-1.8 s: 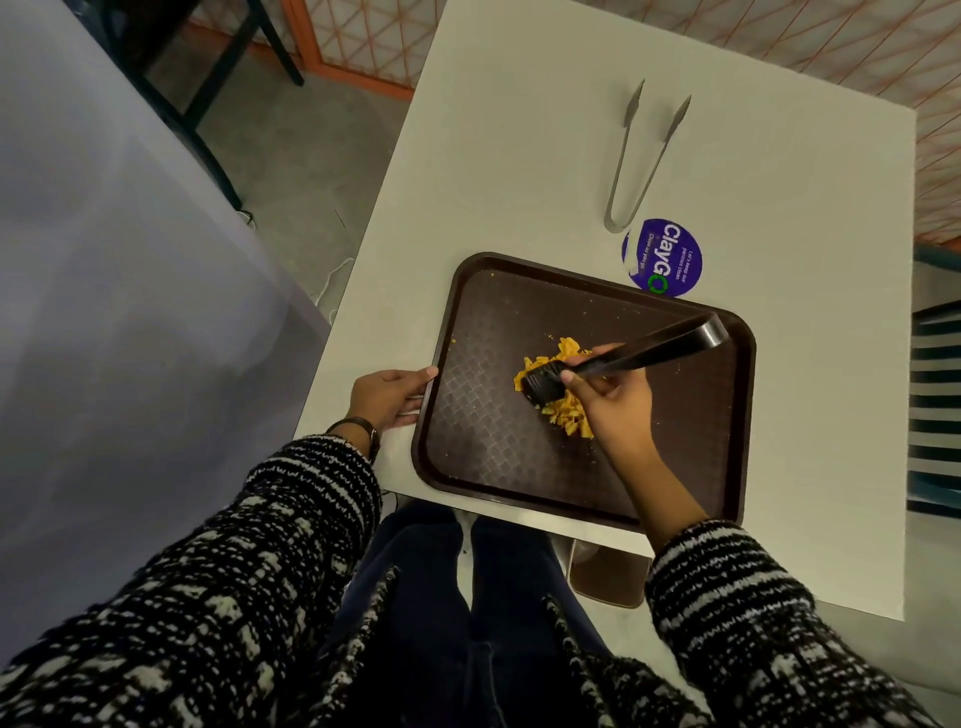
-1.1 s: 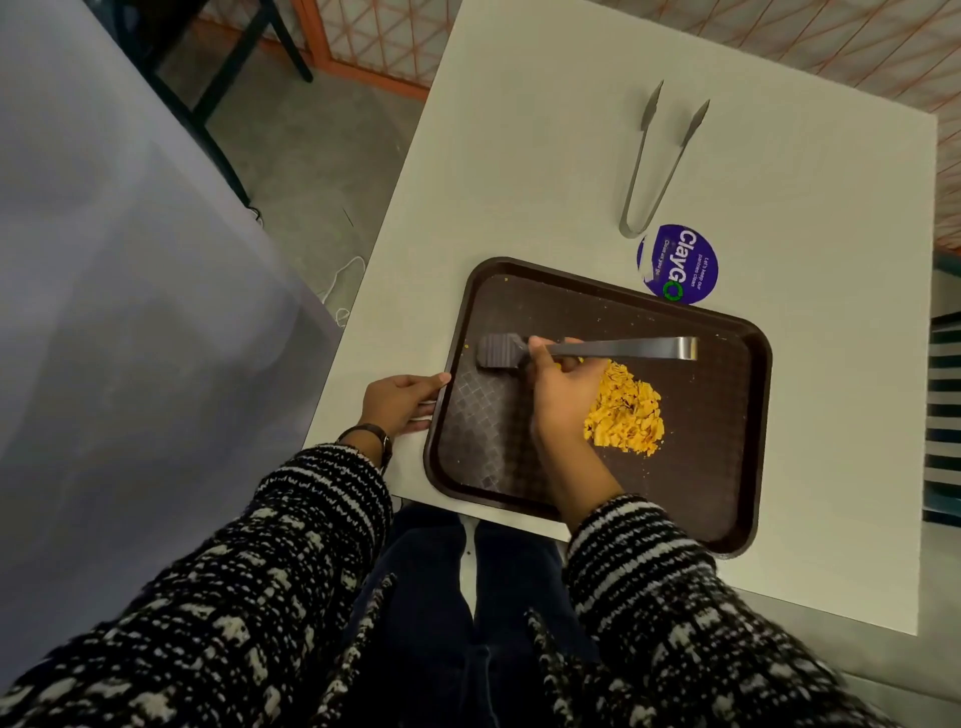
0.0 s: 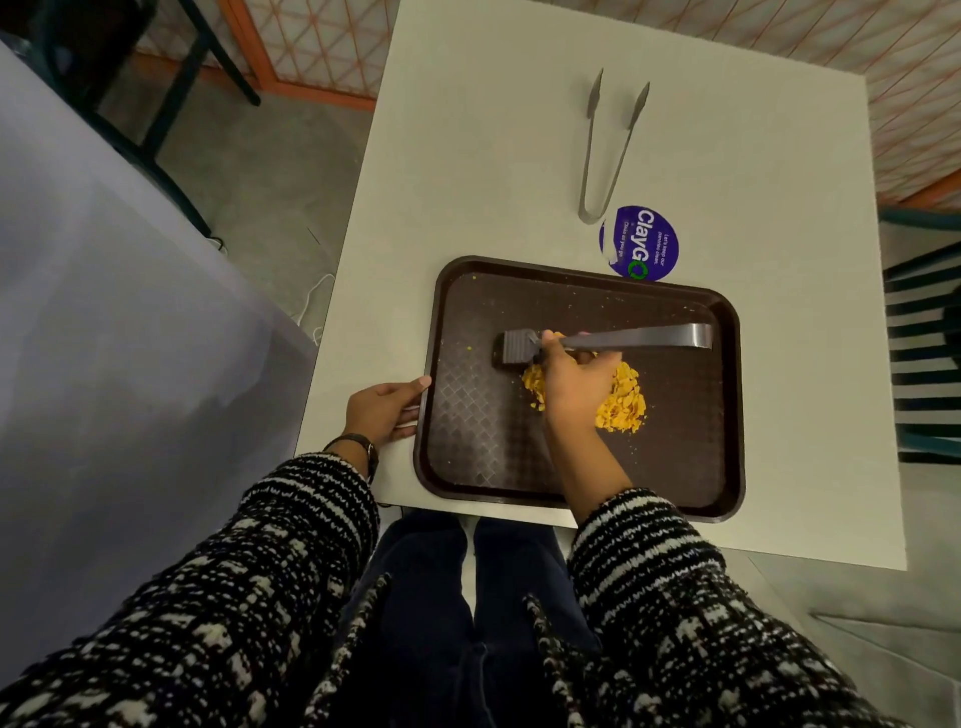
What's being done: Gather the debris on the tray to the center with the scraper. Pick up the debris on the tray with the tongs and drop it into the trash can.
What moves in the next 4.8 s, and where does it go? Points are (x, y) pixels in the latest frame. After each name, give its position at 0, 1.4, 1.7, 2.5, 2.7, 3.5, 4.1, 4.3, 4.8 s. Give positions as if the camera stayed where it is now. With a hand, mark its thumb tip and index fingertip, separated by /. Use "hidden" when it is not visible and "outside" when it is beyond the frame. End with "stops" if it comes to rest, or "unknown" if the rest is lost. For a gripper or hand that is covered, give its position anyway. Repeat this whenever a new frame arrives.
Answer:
metal tongs with slotted flat tips: (608, 339) (605, 376) (652, 380) (645, 402) (647, 391) (661, 218) (665, 213) (662, 213) (671, 213)
pile of yellow chip debris: (604, 396) (592, 374) (589, 376) (594, 384) stops
left hand: (429, 376)/(423, 388) (430, 377)/(424, 388) (430, 377)/(424, 387) (430, 377)/(424, 387) (430, 378)/(424, 388) (436, 381)/(430, 385) (432, 371)/(433, 373) (434, 371)/(433, 375) (436, 371)/(444, 377)
right hand: (540, 339)/(574, 339) (547, 392)/(582, 381) (590, 388)/(630, 381) (580, 414)/(629, 391) (574, 422)/(639, 359) (676, 257)/(659, 184) (675, 224)/(646, 197) (677, 227)/(645, 198) (662, 210)/(701, 196)

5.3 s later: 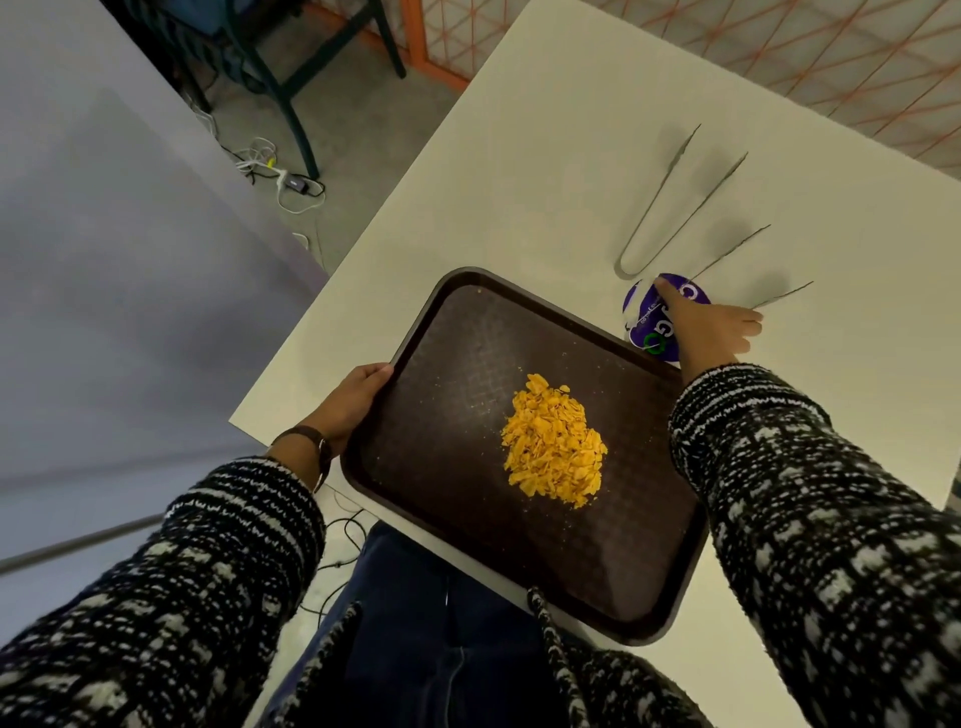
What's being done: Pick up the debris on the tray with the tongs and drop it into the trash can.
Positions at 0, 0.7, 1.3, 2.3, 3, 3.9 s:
brown plastic tray: (532, 449) (536, 452) (534, 445) (540, 450) (523, 480) outside
metal tongs with slotted flat tips: (713, 296) (747, 299) (701, 434) (566, 541) (565, 573) outside
pile of yellow chip debris: (553, 441) (553, 441) (553, 441) (553, 450) (547, 476) outside
left hand: (395, 362)/(407, 376) (392, 371)/(395, 370) (393, 383)/(397, 374) (393, 392)/(389, 383) (385, 409)/(382, 443) outside
right hand: (659, 277)/(755, 321) (711, 318)/(773, 312) (663, 465)/(707, 435) (535, 582)/(601, 554) (552, 614)/(604, 580) outside

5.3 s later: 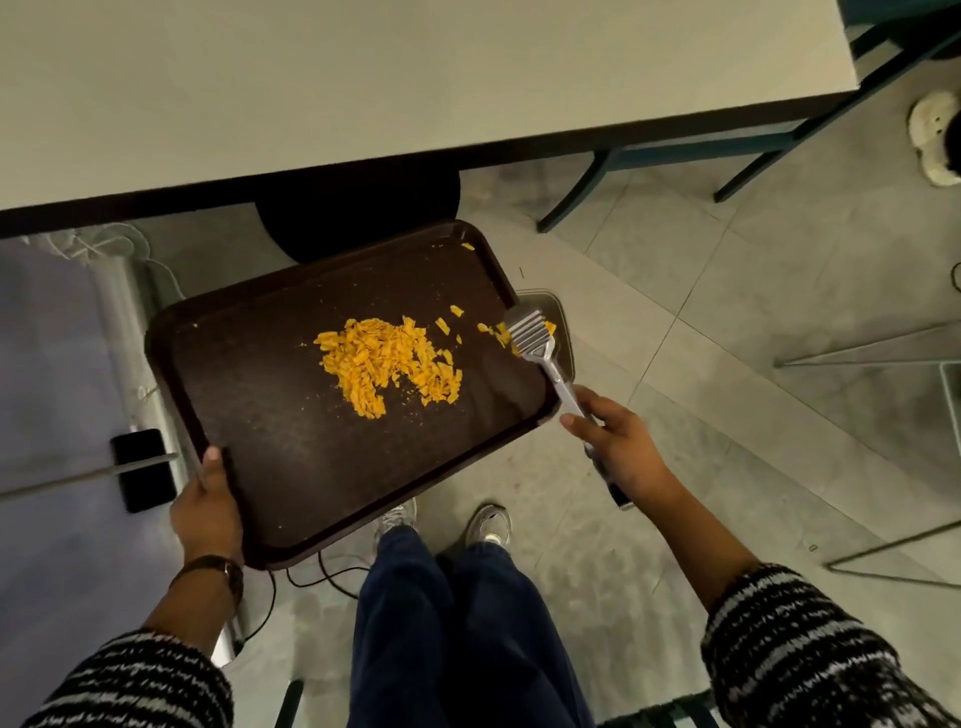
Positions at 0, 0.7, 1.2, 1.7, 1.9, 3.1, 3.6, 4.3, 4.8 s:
brown plastic tray: (356, 390) (345, 403) (356, 404) (362, 403) (381, 396) (402, 415) (396, 406) (350, 457) (370, 431)
metal tongs with slotted flat tips: (571, 405) (539, 385) (487, 434) (427, 426) (444, 416) (471, 403) (509, 384) (547, 374) (524, 433)
pile of yellow chip debris: (386, 362) (375, 379) (370, 375) (383, 368) (401, 363) (410, 376) (408, 365) (370, 408) (386, 385)
left hand: (206, 444)/(229, 463) (218, 438)/(241, 463) (221, 454)/(244, 466) (219, 471)/(251, 474) (247, 482)/(282, 491) (294, 498)/(331, 522) (285, 484)/(322, 507) (242, 532)/(281, 567) (266, 510)/(306, 533)
right hand: (569, 418)/(563, 391) (524, 396)/(542, 373) (471, 461)/(493, 416) (401, 451)/(456, 409) (419, 437)/(474, 388) (460, 408)/(462, 420) (498, 381)/(517, 404) (529, 377)/(543, 376) (516, 450)/(520, 413)

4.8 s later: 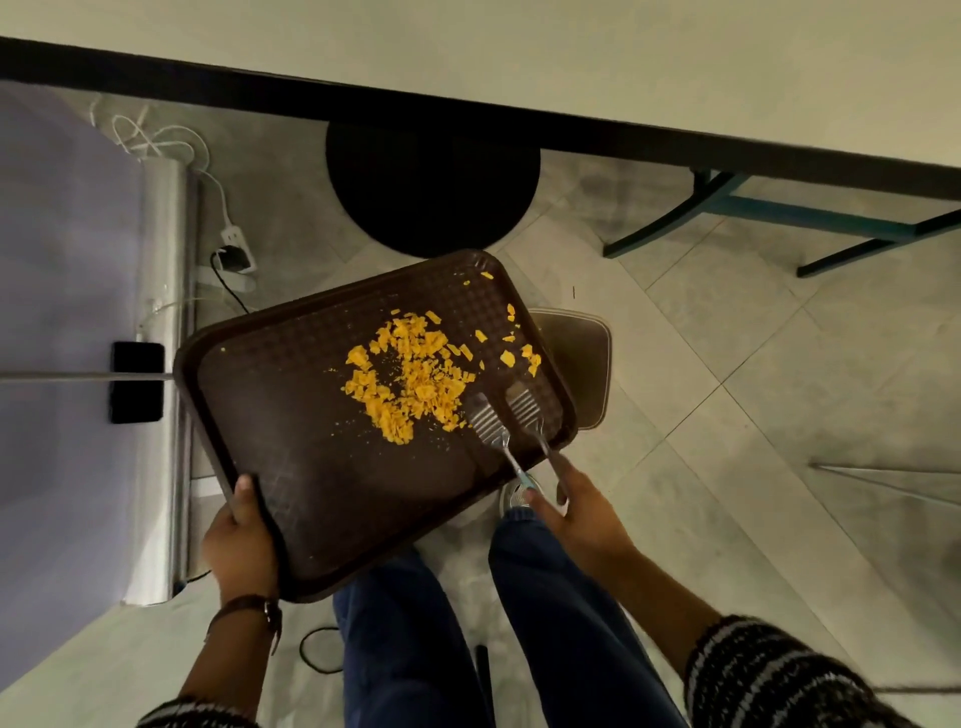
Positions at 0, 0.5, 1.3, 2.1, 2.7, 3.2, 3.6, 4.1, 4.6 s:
brown plastic tray: (375, 417) (405, 404) (434, 424) (421, 420) (369, 441) (360, 442) (376, 430) (383, 436) (404, 430)
metal tongs with slotted flat tips: (541, 470) (482, 455) (469, 454) (492, 460) (593, 435) (586, 416) (568, 450) (569, 438) (479, 470)
pile of yellow chip debris: (408, 377) (433, 357) (459, 379) (444, 384) (402, 400) (393, 397) (406, 384) (417, 387) (431, 376)
left hand: (240, 473)/(275, 509) (278, 489)/(316, 515) (295, 498)/(326, 530) (268, 490)/(301, 515) (228, 506)/(261, 537) (226, 507)/(262, 540) (218, 498)/(256, 519) (227, 512)/(262, 542) (248, 495)/(284, 521)
right hand: (527, 487)/(541, 445) (462, 479)/(508, 444) (449, 478)/(500, 433) (478, 466)/(471, 458) (578, 430)/(573, 438) (568, 418)/(590, 404) (552, 472)/(588, 428) (553, 458)/(586, 418) (465, 508)/(505, 445)

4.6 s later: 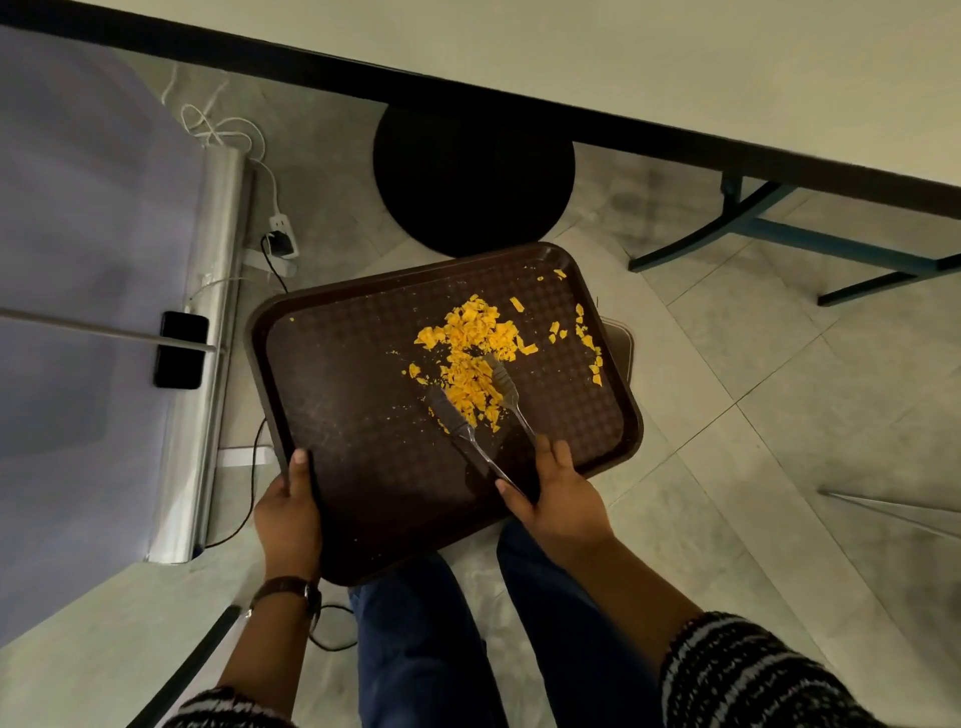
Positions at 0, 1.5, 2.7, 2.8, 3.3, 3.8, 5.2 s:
brown plastic tray: (440, 405) (445, 392) (414, 411) (416, 410) (458, 413) (477, 412) (391, 428)
metal tongs with slotted flat tips: (508, 447) (573, 419) (589, 426) (582, 420) (519, 411) (523, 397) (613, 413)
pile of yellow chip debris: (470, 357) (484, 345) (452, 363) (460, 361) (494, 358) (508, 353) (438, 375)
left hand: (299, 448)/(325, 478) (305, 433)/(331, 473) (280, 453)/(304, 488) (280, 453)/(307, 487) (319, 463)/(342, 495) (332, 458)/(355, 493) (269, 475)/(292, 513)
right hand: (494, 479)/(532, 428) (563, 414)/(556, 432) (573, 447)/(597, 419) (564, 440)/(589, 415) (505, 437)/(555, 399) (515, 418)/(550, 393) (602, 422)/(628, 416)

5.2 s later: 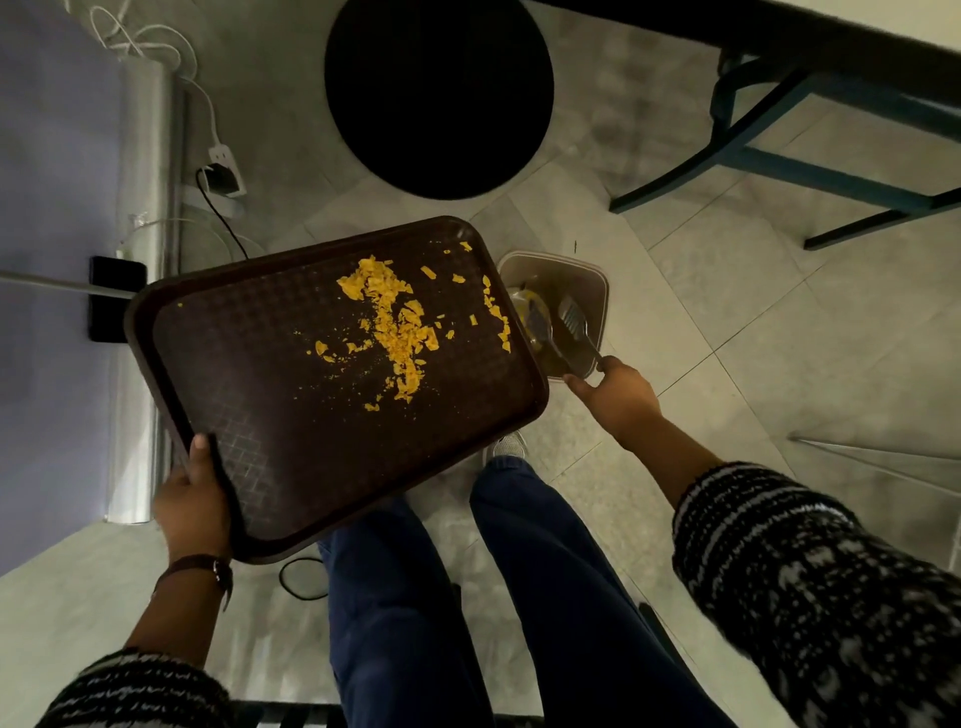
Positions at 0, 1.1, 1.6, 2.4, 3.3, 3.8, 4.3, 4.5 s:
brown plastic tray: (339, 381) (405, 367) (425, 382) (421, 373) (344, 399) (362, 388) (401, 396) (410, 397)
metal tongs with slotted flat tips: (581, 362) (542, 337) (544, 288) (531, 326) (605, 346) (564, 411) (483, 398) (483, 396)
pile of yellow chip debris: (390, 323) (458, 303) (480, 298) (475, 292) (402, 323) (424, 311) (454, 302) (480, 308)
left hand: (198, 434)/(232, 473) (222, 416)/(258, 457) (227, 413)/(259, 452) (240, 408)/(270, 439) (197, 443)/(220, 486) (220, 434)/(249, 479) (245, 456)/(277, 480) (254, 455)/(284, 475)
right hand: (569, 371)/(598, 366) (550, 372)/(563, 295) (553, 326)/(558, 253) (535, 351)/(548, 336) (589, 360)/(615, 350) (542, 420)/(569, 416) (455, 403)/(478, 406) (447, 402)/(497, 397)

